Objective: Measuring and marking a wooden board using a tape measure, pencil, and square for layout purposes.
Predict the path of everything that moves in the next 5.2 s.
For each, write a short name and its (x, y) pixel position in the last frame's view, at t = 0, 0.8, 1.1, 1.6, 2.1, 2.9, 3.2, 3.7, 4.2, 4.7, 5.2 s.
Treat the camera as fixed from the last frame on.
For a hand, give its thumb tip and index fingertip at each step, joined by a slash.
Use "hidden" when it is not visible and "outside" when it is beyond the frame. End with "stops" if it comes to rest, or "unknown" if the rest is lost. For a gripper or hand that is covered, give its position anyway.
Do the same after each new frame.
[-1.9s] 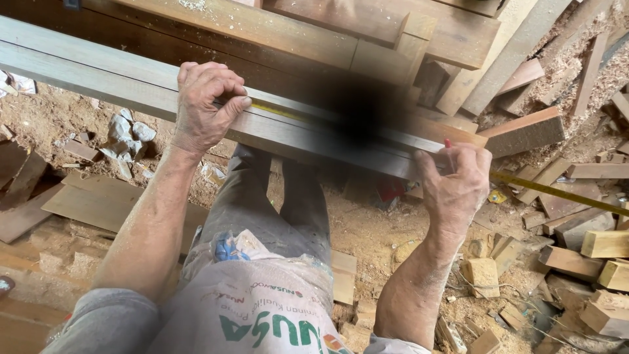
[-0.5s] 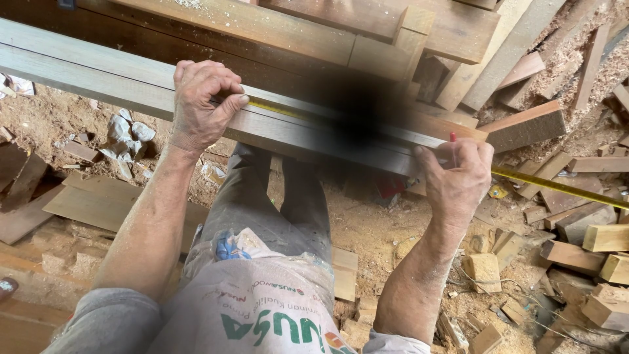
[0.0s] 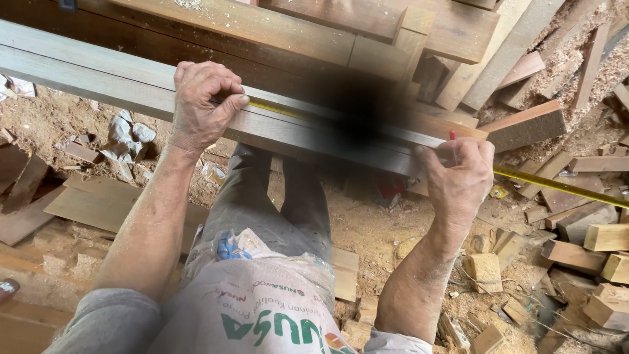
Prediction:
yellow measuring tape strip: (496, 169) (497, 170) (497, 169) (495, 171) (393, 137) (390, 141) (369, 140) stops
pen with red end: (453, 142) (454, 143) (454, 143) (449, 145) (451, 147) (455, 150) (449, 161) (277, 151) (270, 152) stops
left hand: (252, 96)/(240, 94) (252, 97)/(240, 94) (252, 96)/(240, 94) (244, 95)/(237, 98) (227, 90)/(224, 86) (214, 86)/(219, 75) (206, 81)/(209, 86) (207, 70)/(213, 76) (207, 68)/(215, 75) (205, 63)/(213, 72) (203, 63)/(211, 72)
right hand: (418, 146)/(440, 155) (418, 147)/(442, 154) (418, 147)/(440, 155) (418, 149)/(437, 151) (413, 148)/(442, 151) (422, 154)/(441, 154) (423, 136)/(454, 135) (277, 133)/(273, 122) (257, 119)/(264, 124) stops

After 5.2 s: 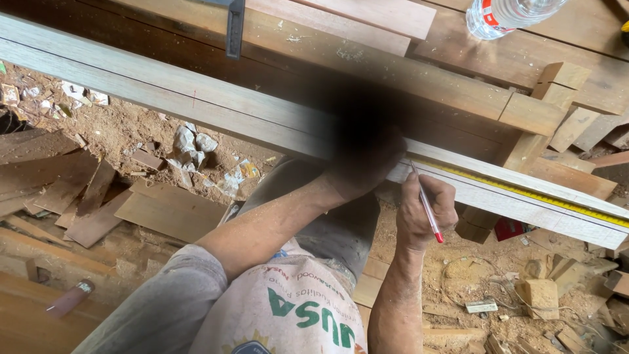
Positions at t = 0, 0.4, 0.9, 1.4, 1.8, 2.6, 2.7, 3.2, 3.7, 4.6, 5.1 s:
yellow measuring tape strip: (513, 189) (512, 189) (514, 189) (515, 188) (514, 188) (483, 146) (469, 132) (467, 138) stops
pen with red end: (427, 205) (426, 205) (426, 205) (426, 204) (426, 205) (522, 217) (521, 214) (525, 210) (484, 218) (415, 200) (420, 197)
metal try square: (236, 9) (236, 9) (236, 9) (236, 9) (236, 9) (236, 9) (236, 9) (229, 5) (275, 25) (405, 173) (409, 176)
left hand: (388, 126)/(389, 132) (387, 124)/(389, 133) (387, 124)/(390, 134) (389, 124)/(393, 135) (391, 124)/(395, 137) (305, 88)/(301, 88) (258, 76)/(261, 75) (245, 47)/(228, 32) (274, 79)/(262, 45) (393, 210)/(404, 172) (378, 204)/(402, 176)
right hand: (415, 171)/(421, 177) (416, 171)/(420, 177) (415, 169)/(421, 176) (416, 172)/(418, 179) (415, 172)/(419, 179) (511, 191)/(488, 188) (512, 190)/(490, 187) (523, 189)/(496, 185) (472, 194)/(446, 197) (392, 193)/(391, 190) (391, 194)/(396, 191)

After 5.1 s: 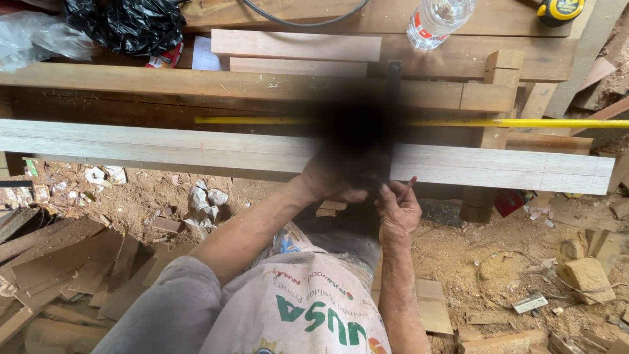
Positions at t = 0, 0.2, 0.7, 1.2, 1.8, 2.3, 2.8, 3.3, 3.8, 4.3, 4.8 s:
pen with red end: (411, 183) (411, 183) (410, 181) (408, 179) (432, 180) (426, 175) (425, 174) (425, 174) (423, 173) (426, 178) (420, 199)
left hand: (368, 188)/(383, 160) (369, 188)/(383, 162) (369, 188)/(381, 166) (367, 192)/(378, 172) (362, 187)/(376, 169) (360, 186)/(375, 173) (369, 191)/(376, 169) (364, 196)/(386, 163) (365, 191)/(383, 164) (363, 189)/(370, 179) (371, 190)/(383, 160)
right hand: (385, 186)/(389, 183) (384, 186)/(389, 183) (385, 186)/(388, 182) (383, 186)/(387, 184) (428, 166)/(420, 162) (416, 162)/(418, 156) (418, 162)/(420, 158) (410, 161)/(414, 157) (409, 160)/(412, 156) (411, 163)/(407, 162) (407, 188)/(402, 189)

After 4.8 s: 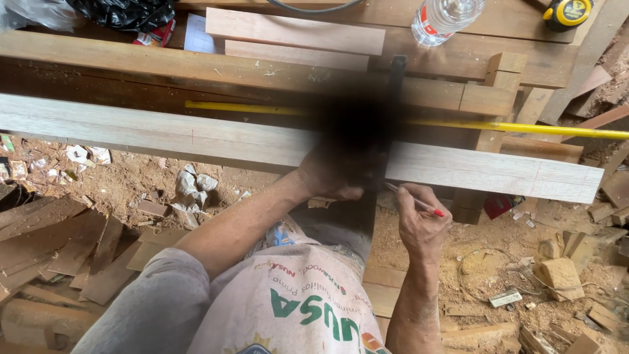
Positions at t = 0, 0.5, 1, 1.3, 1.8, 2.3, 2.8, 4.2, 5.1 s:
pen with red end: (416, 201) (418, 172) (414, 181) (416, 184) (412, 198) (414, 203) hidden hidden hidden
metal try square: (383, 152) (385, 150) (385, 151) (383, 151) (383, 152) (385, 151) (370, 163) hidden (247, 56)
short pinkish wooden slat: (295, 31) (295, 31) (295, 31) (295, 31) (295, 31) (295, 31) (295, 31) (295, 31) (328, 39)
left hand: (367, 189)/(381, 160) (359, 187)/(374, 164) (360, 189)/(372, 166) (361, 190)/(370, 167) (361, 191)/(367, 170) (364, 193)/(371, 167) (361, 191)/(375, 156) (292, 35)/(282, 45) (272, 60)/(262, 77)
right hand: (403, 189)/(398, 190) (408, 161)/(406, 154) (404, 167)/(402, 163) (405, 166)/(400, 163) (402, 183)/(397, 182) (400, 189)/(395, 192) (386, 192)/(378, 198) (385, 85)/(396, 84) (376, 60)/(393, 31)

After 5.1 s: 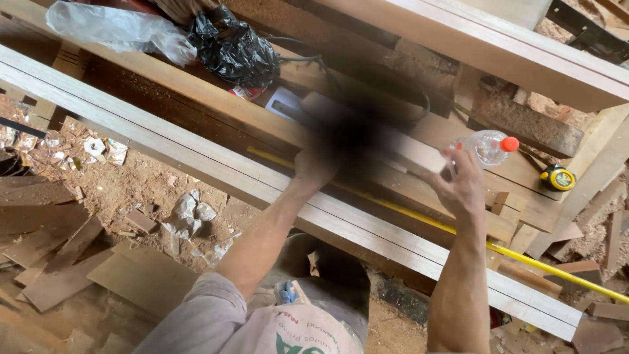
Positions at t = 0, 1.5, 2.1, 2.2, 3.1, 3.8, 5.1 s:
short pinkish wooden slat: (388, 140) (389, 265) stops
left hand: (345, 142)/(329, 149) (419, 225)/(410, 216) (420, 219)/(405, 209) (419, 217)/(404, 208) (425, 219)/(406, 210) (419, 217)/(401, 208) (417, 224)/(404, 213)
right hand: (426, 169)/(442, 153) (399, 285)/(398, 272) (399, 277)/(407, 264) stops

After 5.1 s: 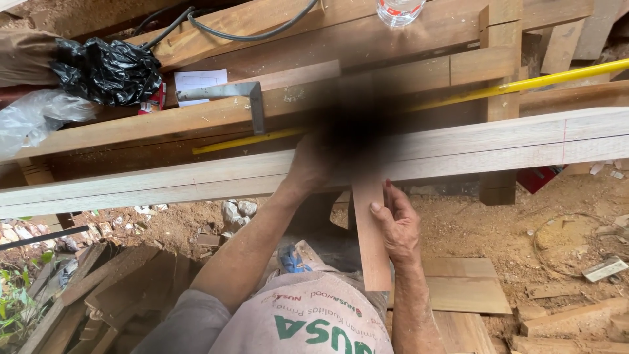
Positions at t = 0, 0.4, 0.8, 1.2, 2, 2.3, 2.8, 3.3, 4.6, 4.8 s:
pen with red end: (388, 184) (395, 187) (406, 256) (333, 235) (311, 213) (317, 210) (340, 203) (372, 186) (370, 206) (386, 200)
metal try square: (250, 90) (250, 90) (250, 90) (250, 90) (250, 90) (250, 90) (250, 90) (250, 90) (337, 162) (348, 167)
short pinkish wooden slat: (368, 189) (367, 190) (375, 180) (372, 178) (380, 167) (381, 166) (381, 165) (378, 172) (415, 72) (415, 72)
left hand: (359, 137)/(349, 131) (361, 139)/(351, 131) (354, 141)/(351, 126) (356, 139)/(344, 143) (352, 131)/(344, 134) (347, 128)/(342, 131) (335, 123)/(332, 125) (314, 115)/(314, 115) (317, 203)/(321, 188) (323, 204)/(325, 192)
right hand: (375, 203)/(380, 184) (378, 205)/(390, 183) (403, 257)/(393, 229) (315, 224)/(324, 210) (316, 184)/(315, 173) (322, 188)/(321, 176) (333, 189)/(335, 185) (353, 193)/(384, 185) (347, 200)/(347, 188) (355, 199)/(358, 192)

